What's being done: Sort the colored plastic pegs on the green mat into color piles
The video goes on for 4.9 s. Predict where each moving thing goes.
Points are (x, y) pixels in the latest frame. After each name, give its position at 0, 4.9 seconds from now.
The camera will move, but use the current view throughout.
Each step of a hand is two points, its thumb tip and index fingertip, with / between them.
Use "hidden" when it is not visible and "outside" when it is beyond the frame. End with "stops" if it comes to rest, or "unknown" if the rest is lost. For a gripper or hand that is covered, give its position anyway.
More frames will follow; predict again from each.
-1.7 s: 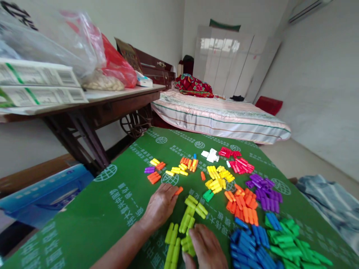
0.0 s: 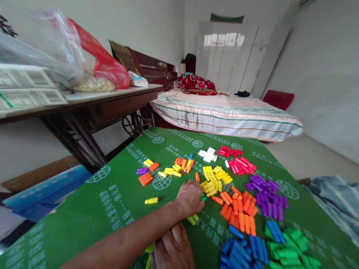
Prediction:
left hand: (202, 204)/(200, 197) (181, 179)/(185, 178)

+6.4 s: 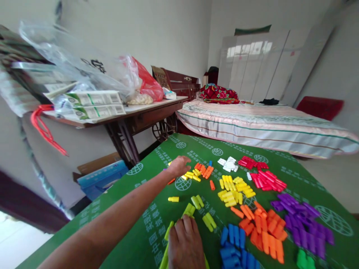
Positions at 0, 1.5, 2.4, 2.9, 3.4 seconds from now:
bunch of mixed-color pegs: (197, 172) (186, 175) (180, 180) (174, 188) (57, 237)
left hand: (189, 168)/(191, 164) (188, 192)/(184, 171) (179, 183)/(179, 169) (174, 184)/(175, 170) (68, 234)/(74, 205)
right hand: (175, 237)/(170, 231) (188, 171)/(192, 165) (180, 172)/(181, 173) (168, 173)/(174, 174) (59, 218)/(70, 213)

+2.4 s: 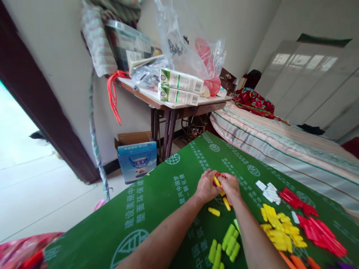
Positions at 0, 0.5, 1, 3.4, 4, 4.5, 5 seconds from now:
bunch of mixed-color pegs: (219, 185) (215, 192) (124, 208) hidden hidden hidden hidden
yellow peg: (214, 211) (214, 211) (214, 211) (214, 211) (214, 211) (217, 199) (209, 212)
orange peg: (248, 207) (248, 207) (248, 207) (248, 207) (248, 207) (238, 211) (226, 217)
left hand: (219, 189)/(219, 173) (217, 189)/(217, 174) (132, 208)/(136, 178) unknown
right hand: (218, 176)/(217, 176) (211, 174)/(215, 176) (125, 187)/(132, 185) unknown

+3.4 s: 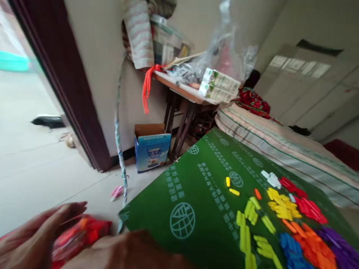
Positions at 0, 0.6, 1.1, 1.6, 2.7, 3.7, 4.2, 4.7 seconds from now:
yellow peg: (234, 192) (234, 192) (237, 181) (234, 189) (272, 191) stops
yellow peg: (228, 182) (228, 182) (233, 182) (238, 183) hidden hidden hidden hidden
orange peg: (257, 194) (257, 194) (256, 195) (254, 196) (306, 231) hidden hidden hidden

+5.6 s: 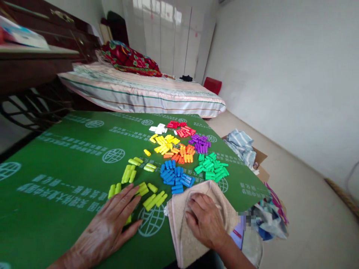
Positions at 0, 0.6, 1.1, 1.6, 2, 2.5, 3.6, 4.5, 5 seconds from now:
pile of lime pegs: (136, 188) (136, 188) (136, 188) (132, 189) (128, 186) (115, 189) (108, 189) (117, 202) (117, 202)
pile of green pegs: (212, 167) (212, 167) (212, 167) (205, 167) (186, 164) (159, 166) (149, 163) stops
pile of blue pegs: (176, 176) (176, 176) (176, 176) (176, 176) (171, 181) (150, 174) (136, 172) (133, 178) (133, 178)
pile of orange pegs: (182, 154) (182, 154) (182, 154) (182, 154) (182, 154) (169, 151) (172, 149) stops
beige towel: (201, 220) (188, 218) (179, 208) (161, 189) (161, 189) (161, 189) (161, 189) hidden hidden
left hand: (137, 220)/(144, 199) (134, 222)/(140, 201) (141, 225)/(150, 199) (157, 212)/(157, 193) (154, 198)/(152, 182) (146, 189)/(143, 177) (150, 189)/(151, 175) (115, 152)/(113, 145) (107, 163)/(111, 154)
right hand: (191, 214)/(186, 206) (191, 216)/(186, 208) (190, 217)/(187, 210) (204, 174)/(213, 163) (185, 173)/(188, 160) (156, 165)/(158, 158) (177, 158)/(180, 157) unknown

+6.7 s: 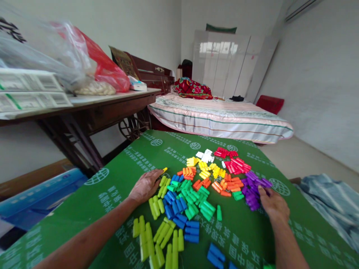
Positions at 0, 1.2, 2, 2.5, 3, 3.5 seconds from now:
pile of green pegs: (196, 200) (196, 200) (196, 200) (191, 201) (177, 200) (177, 204)
pile of blue pegs: (177, 208) (177, 208) (177, 208) (177, 208) (177, 208) (168, 211)
pile of purple pegs: (254, 189) (254, 189) (247, 194) (209, 200) (192, 201) (206, 212)
pile of orange pegs: (222, 184) (222, 184) (222, 184) (197, 177) (191, 182) (191, 182)
left hand: (160, 179)/(164, 171) (160, 179)/(163, 171) (159, 180)/(163, 171) (160, 178)/(164, 171) (160, 177)/(164, 174) (172, 180)/(173, 173)
right hand: (260, 186)/(264, 189) (261, 185)/(263, 188) (247, 178)/(252, 179) (208, 185)/(211, 181) (197, 212)/(198, 196) (238, 231)/(239, 217)

